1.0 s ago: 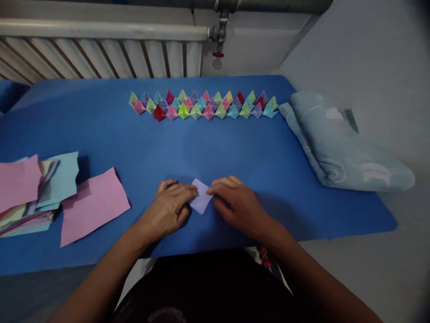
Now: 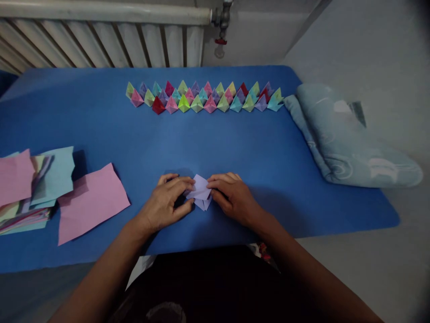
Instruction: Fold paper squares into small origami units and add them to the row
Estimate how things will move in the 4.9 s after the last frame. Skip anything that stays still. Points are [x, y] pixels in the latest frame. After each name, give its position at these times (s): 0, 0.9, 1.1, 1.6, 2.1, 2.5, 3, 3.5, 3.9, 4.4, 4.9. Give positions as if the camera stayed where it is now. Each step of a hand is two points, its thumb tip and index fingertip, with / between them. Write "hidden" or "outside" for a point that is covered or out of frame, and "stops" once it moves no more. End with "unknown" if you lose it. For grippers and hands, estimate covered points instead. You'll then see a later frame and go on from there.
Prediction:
left hand: [193, 199]/[195, 191] [190, 188]/[186, 191] [189, 188]/[188, 186] [192, 194]/[206, 188] [192, 202]/[198, 191] [192, 195]/[198, 191] [188, 193]/[189, 193] [191, 188]/[187, 190] [191, 188]/[188, 187] [189, 194]/[198, 192] [196, 181]/[202, 173]
right hand: [211, 190]/[205, 189] [211, 181]/[212, 188] [211, 182]/[213, 187] [210, 185]/[215, 185] [211, 197]/[204, 198] [205, 196]/[199, 193] [201, 190]/[198, 190] [200, 185]/[201, 189] [200, 185]/[199, 186] [200, 181]/[195, 178] [229, 183]/[222, 178]

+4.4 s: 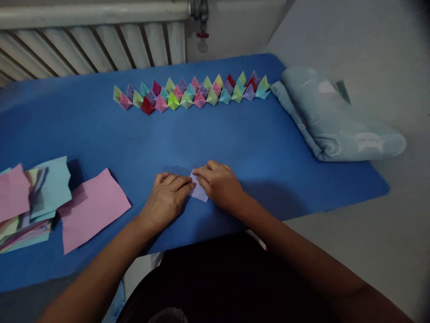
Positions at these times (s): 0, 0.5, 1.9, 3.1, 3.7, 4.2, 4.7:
lavender folded origami paper: [199, 187] [201, 183] [209, 178] [205, 173] [201, 180] [201, 182] [203, 177]
left hand: [188, 188]/[197, 186] [194, 175]/[199, 168] [209, 182]/[205, 180] [202, 175]/[201, 172] [193, 179]/[203, 174] [193, 189]/[199, 185] [194, 183]/[196, 184]
right hand: [198, 175]/[192, 173] [226, 173]/[219, 169] [208, 179]/[209, 185] [210, 172]/[207, 178] [206, 176]/[202, 178] [211, 188]/[204, 185] [214, 181]/[212, 183]

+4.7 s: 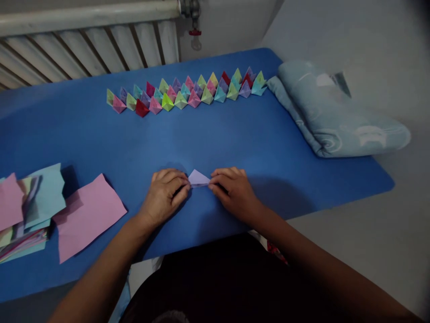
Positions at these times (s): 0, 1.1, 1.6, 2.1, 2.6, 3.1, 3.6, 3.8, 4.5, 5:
lavender folded origami paper: [198, 179] [198, 180] [197, 179] [195, 178] [196, 179] [194, 181] [194, 179] [196, 178] [203, 180] [203, 171]
left hand: [189, 186]/[192, 187] [190, 179]/[184, 184] [190, 179]/[184, 184] [189, 178]/[185, 184] [190, 179]/[184, 184] [185, 186]/[188, 180] [186, 199]/[198, 186] [189, 199]/[200, 187] [198, 185]/[201, 179] [193, 173]/[192, 177]
right hand: [210, 183]/[209, 185] [208, 179]/[211, 183] [209, 178]/[210, 181] [197, 182]/[198, 184] [196, 181]/[193, 175] [196, 181]/[193, 174] [197, 180]/[193, 172] [203, 176]/[197, 170] [219, 177]/[212, 174] [223, 174]/[215, 171]

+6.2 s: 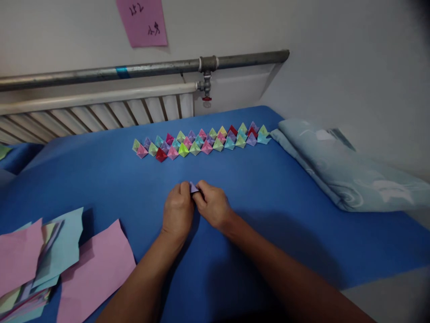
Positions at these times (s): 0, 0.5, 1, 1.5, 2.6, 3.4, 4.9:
lavender folded origami paper: [194, 188] [193, 187] [190, 189] [189, 191] [195, 197] [190, 196] [206, 239]
left hand: [187, 190]/[191, 190] [186, 189]/[189, 183] [186, 190]/[185, 186] [189, 190]/[186, 186] [200, 199]/[197, 188] [194, 194]/[190, 203] [196, 238]/[207, 239]
right hand: [196, 191]/[195, 196] [194, 190]/[193, 192] [199, 189]/[189, 186] [199, 191]/[186, 189] [195, 191]/[195, 193] [194, 194]/[197, 199] [214, 232]/[208, 233]

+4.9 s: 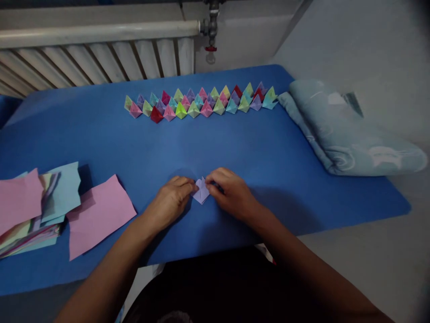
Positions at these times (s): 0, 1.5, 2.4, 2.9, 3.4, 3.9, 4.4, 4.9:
lavender folded origami paper: [201, 191] [203, 191] [203, 191] [203, 192] [201, 191] [201, 192] [210, 179] [209, 180]
left hand: [191, 189]/[201, 192] [198, 191]/[204, 185] [199, 183]/[198, 186] [199, 185]/[200, 184] [185, 204]/[196, 192] [202, 185]/[207, 182] [209, 179]/[201, 178] [206, 184]/[199, 186]
right hand: [209, 185]/[203, 186] [208, 191]/[204, 191] [208, 185]/[206, 187] [208, 186]/[206, 188] [211, 187]/[205, 186] [213, 188]/[209, 183] [219, 185]/[220, 177] [209, 188]/[210, 190]

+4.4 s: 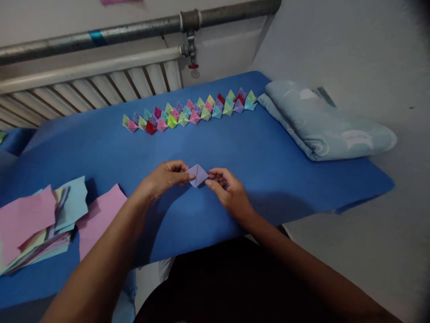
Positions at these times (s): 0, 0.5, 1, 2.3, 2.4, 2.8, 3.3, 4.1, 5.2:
lavender folded origami paper: [198, 176] [196, 176] [195, 182] [196, 194] [195, 194] [196, 191] [196, 187] stops
left hand: [196, 175]/[189, 176] [194, 180]/[188, 183] [190, 183]/[193, 183] [187, 196]/[197, 190] [188, 197]/[197, 188] [191, 197]/[199, 190] [193, 193]/[197, 190] [194, 184]/[194, 177] [191, 189]/[190, 184]
right hand: [206, 180]/[207, 173] [196, 183]/[197, 185] [198, 183]/[196, 184] [206, 197]/[195, 192] [204, 198]/[195, 191] [204, 195]/[199, 193] [202, 190]/[202, 192] [200, 186]/[203, 190] [199, 186]/[198, 183]

